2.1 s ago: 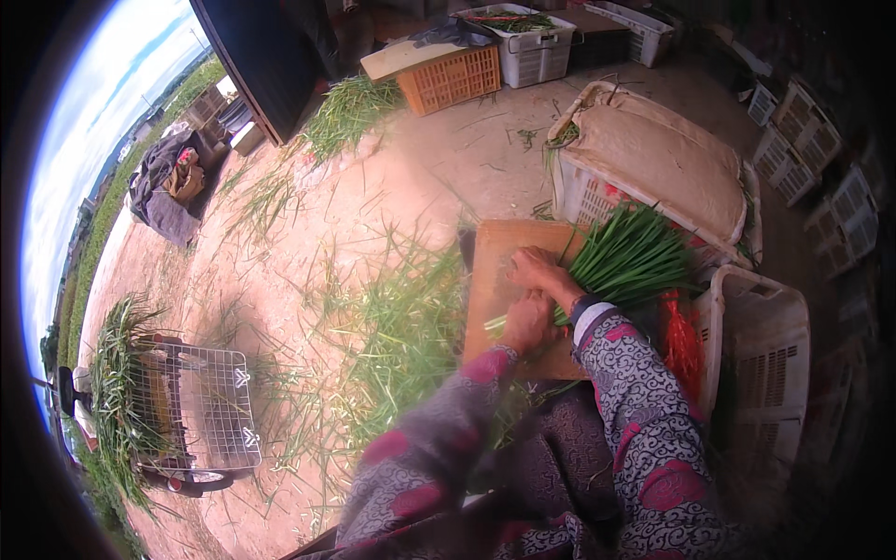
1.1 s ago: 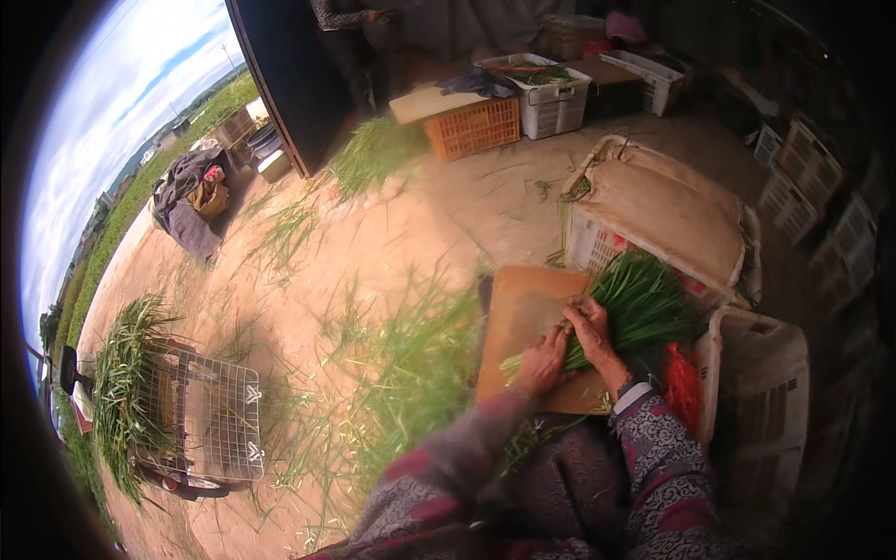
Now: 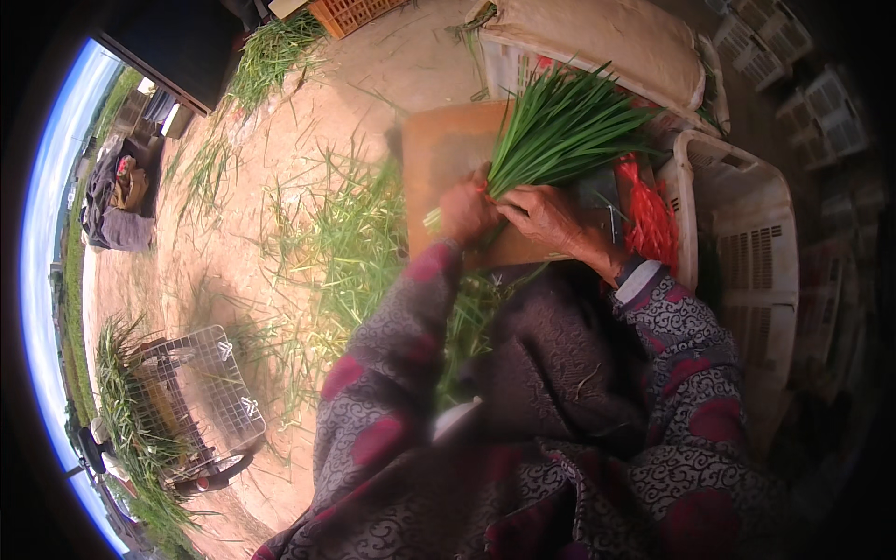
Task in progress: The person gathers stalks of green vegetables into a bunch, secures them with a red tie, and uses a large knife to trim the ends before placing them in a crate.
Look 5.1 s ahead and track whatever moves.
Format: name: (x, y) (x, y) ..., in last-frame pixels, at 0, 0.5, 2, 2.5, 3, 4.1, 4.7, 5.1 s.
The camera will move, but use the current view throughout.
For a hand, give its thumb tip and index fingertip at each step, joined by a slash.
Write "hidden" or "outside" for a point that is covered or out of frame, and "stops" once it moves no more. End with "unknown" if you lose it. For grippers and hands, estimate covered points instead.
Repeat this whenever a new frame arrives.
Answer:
bunch of green chives: (543, 148) (542, 145) (543, 139) (544, 147) (535, 159) (556, 134) (535, 124) (533, 130)
red tie: (486, 185) (486, 189) hidden (506, 204) (508, 190) hidden hidden hidden
left hand: (506, 204)/(488, 163) (505, 198)/(486, 165) (508, 207)/(478, 160) (509, 213)/(479, 183) (465, 217)/(453, 155) (500, 189)/(483, 149) (488, 182)/(467, 143) (496, 185)/(471, 143)
right hand: (503, 210)/(505, 202) (499, 206)/(509, 207) (501, 187)/(498, 195) (539, 251)/(546, 256) (546, 214)/(549, 221) (519, 195)/(522, 196) (499, 136)/(493, 138) (497, 181)/(500, 188)

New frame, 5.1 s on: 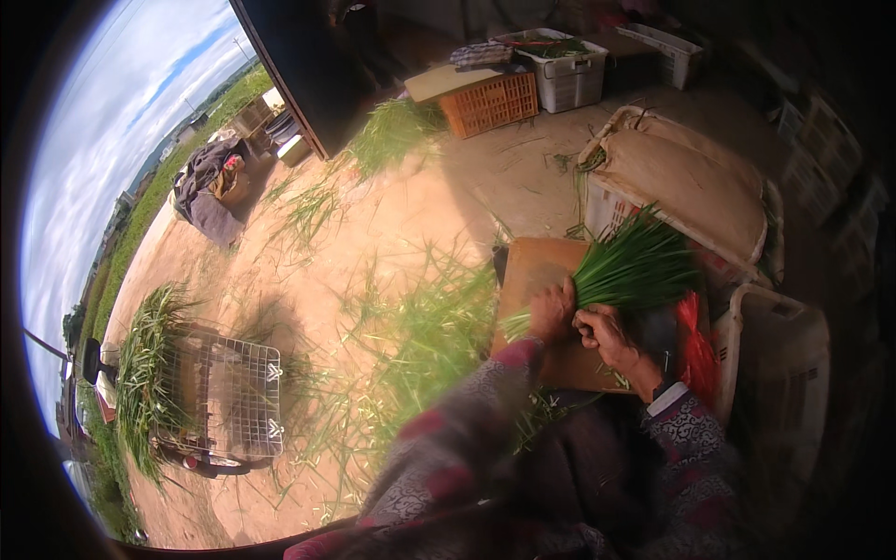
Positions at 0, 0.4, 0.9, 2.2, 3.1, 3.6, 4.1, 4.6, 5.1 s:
bunch of green chives: (616, 274) (618, 279) (639, 310) (586, 282) (523, 314) (519, 317) (515, 330) stops
red tie: hidden hidden hidden (543, 324) (542, 325) (535, 335) stops
left hand: (575, 317)/(563, 277) (574, 314)/(567, 288) (563, 358)/(554, 306) (545, 332)/(536, 303) (532, 321)/(511, 277) (543, 322)/(537, 272) (552, 316)/(545, 283) stops
right hand: (579, 315)/(580, 322) (579, 348)/(585, 349) (580, 302)/(577, 317) (622, 355)/(628, 341) (667, 362)/(676, 347) (649, 339)/(657, 328) (561, 314)/(563, 312) (551, 315)/(555, 319) (575, 310)/(579, 312)

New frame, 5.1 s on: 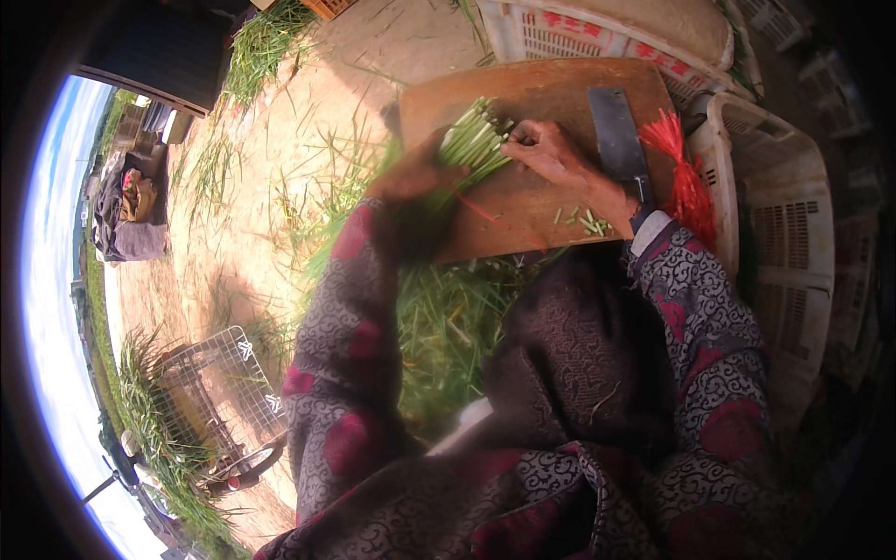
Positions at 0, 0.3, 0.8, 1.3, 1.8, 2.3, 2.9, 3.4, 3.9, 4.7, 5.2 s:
bunch of green chives: (434, 199) (427, 208) (428, 204) (429, 207) (432, 201) (433, 200) (428, 201) (428, 202) (379, 210) (394, 223) (398, 220)
red tie: (468, 203) (467, 203) (471, 203) (471, 205) (467, 207) (467, 204) (462, 202) (463, 204) (473, 212) (454, 192) (453, 192)
left hand: (472, 174)/(453, 128) (463, 191)/(456, 127) (465, 191)/(460, 125) (465, 194)/(457, 125) (477, 179)/(459, 129) (478, 177)/(457, 131) (475, 173)/(456, 132) (474, 177)/(457, 127) (477, 193)/(436, 126) (463, 220)/(423, 162) (464, 221)/(425, 168)
right hand: (506, 149)/(513, 149) (499, 148)/(508, 139) (478, 154)/(494, 152) (507, 139)/(515, 134) (506, 148)/(513, 146) (495, 156)/(507, 137) (493, 158)/(500, 136) (541, 132)/(540, 135) (490, 142)/(496, 126) (485, 162)/(491, 150) (544, 108)/(553, 96)

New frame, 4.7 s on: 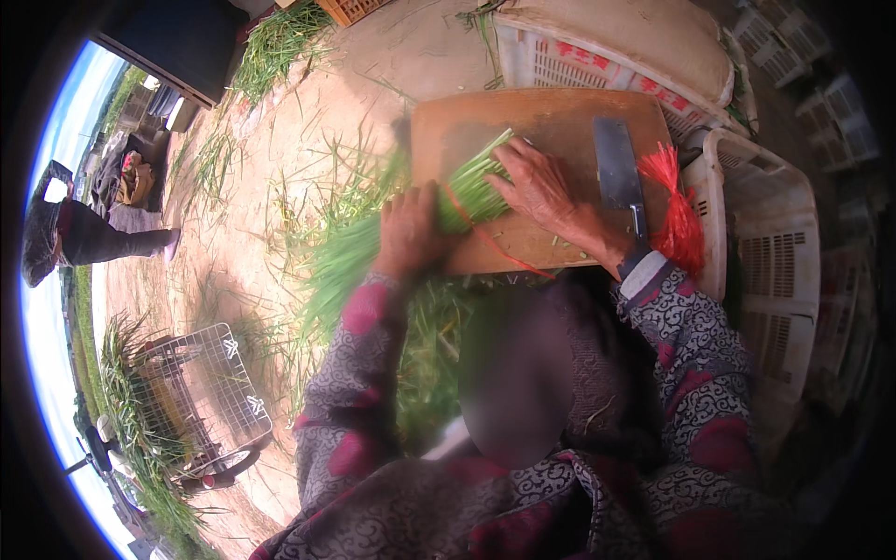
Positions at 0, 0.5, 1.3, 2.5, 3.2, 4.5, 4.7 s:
bunch of green chives: (399, 232) (402, 230) (403, 269) (396, 219) (396, 219) (397, 238) (385, 271)
red tie: (459, 207) (457, 208) (480, 223) hidden (501, 232) (425, 214) (402, 248)
cleaver knife: (617, 167) (617, 167) (616, 167) (533, 155) (504, 142) (553, 146) (502, 234)
left hand: (465, 236)/(431, 176) (466, 237)/(432, 182) (462, 250)/(451, 207) (496, 205)/(475, 155) (497, 195)/(485, 163) (431, 253)/(406, 197) (410, 295)/(383, 233)
right hand: (493, 181)/(499, 170) (551, 134)/(561, 123) (619, 214)/(639, 187) (561, 211)/(566, 186) (536, 191)/(540, 184) (575, 185)/(580, 172) (531, 237)/(529, 225)

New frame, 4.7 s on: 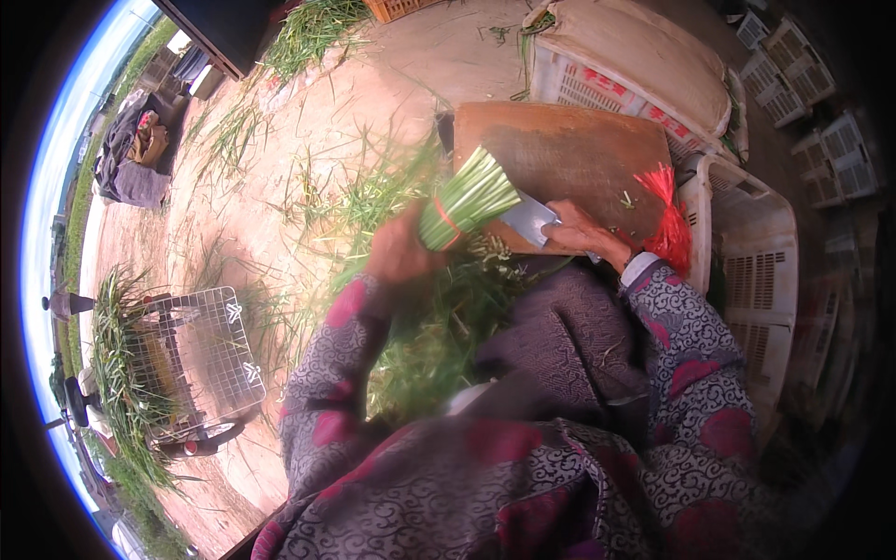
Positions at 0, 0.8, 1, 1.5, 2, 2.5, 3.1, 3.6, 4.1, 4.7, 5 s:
bunch of green chives: (427, 235) (416, 371) (423, 364) (413, 385) (419, 384) (419, 394) (423, 383) (422, 389) (413, 381) (433, 391) (441, 388)
red tie: (445, 217) (421, 316) (428, 316) (417, 338) (429, 336) (428, 342) (433, 333) (430, 335) (420, 327) (449, 337) (461, 335)
cleaver knife: (529, 218) (452, 305) (390, 373) stops
left hand: (448, 258)/(430, 203) (383, 360)/(437, 321) (399, 358)/(435, 314) (395, 382)/(427, 324) (408, 381)/(437, 322) (414, 392)/(436, 325) (418, 382)/(437, 319) (416, 381)/(437, 323) (406, 353)/(426, 319) (434, 368)/(453, 328) (446, 365)/(461, 325)
right hand: (549, 227)/(547, 218) (401, 313)/(401, 266) (490, 166)/(490, 146) (394, 300)/(398, 297) (482, 165)/(480, 146) (445, 326)/(438, 314) (438, 217)/(415, 202) (450, 340)/(445, 342) (434, 466)/(420, 456) (479, 328)/(477, 326) (487, 326)/(488, 326)

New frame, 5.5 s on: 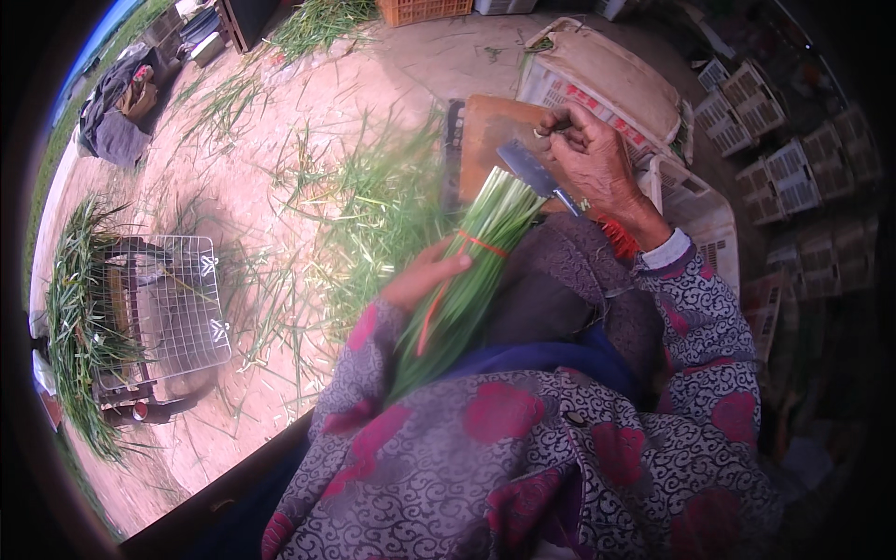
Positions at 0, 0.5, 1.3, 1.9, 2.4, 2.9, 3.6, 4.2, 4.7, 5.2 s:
bunch of green chives: (463, 287) (458, 290) (457, 292) (456, 292) (460, 295) (457, 292) (417, 259) (403, 258) (388, 260) (408, 263)
red tie: (482, 244) (474, 245) (475, 252) (472, 251) (476, 262) (474, 256) (419, 213) (397, 217) (378, 218) (407, 227)
left hand: (467, 258)/(471, 238) (458, 259)/(463, 238) (458, 265)/(464, 243) (455, 267)/(462, 244) (450, 269)/(473, 247) (446, 263)/(469, 244) (395, 209)/(425, 194) (393, 228)/(425, 205) (378, 243)/(415, 214) (401, 253)/(440, 225)
right hand: (550, 134)/(551, 129) (510, 200)/(516, 177) (519, 176)/(518, 159) (516, 193)/(516, 182) (519, 206)/(513, 194) (523, 159)/(524, 164) (505, 114)/(505, 95) (460, 117)/(460, 115) (445, 126)/(447, 123) (516, 74)/(512, 68)

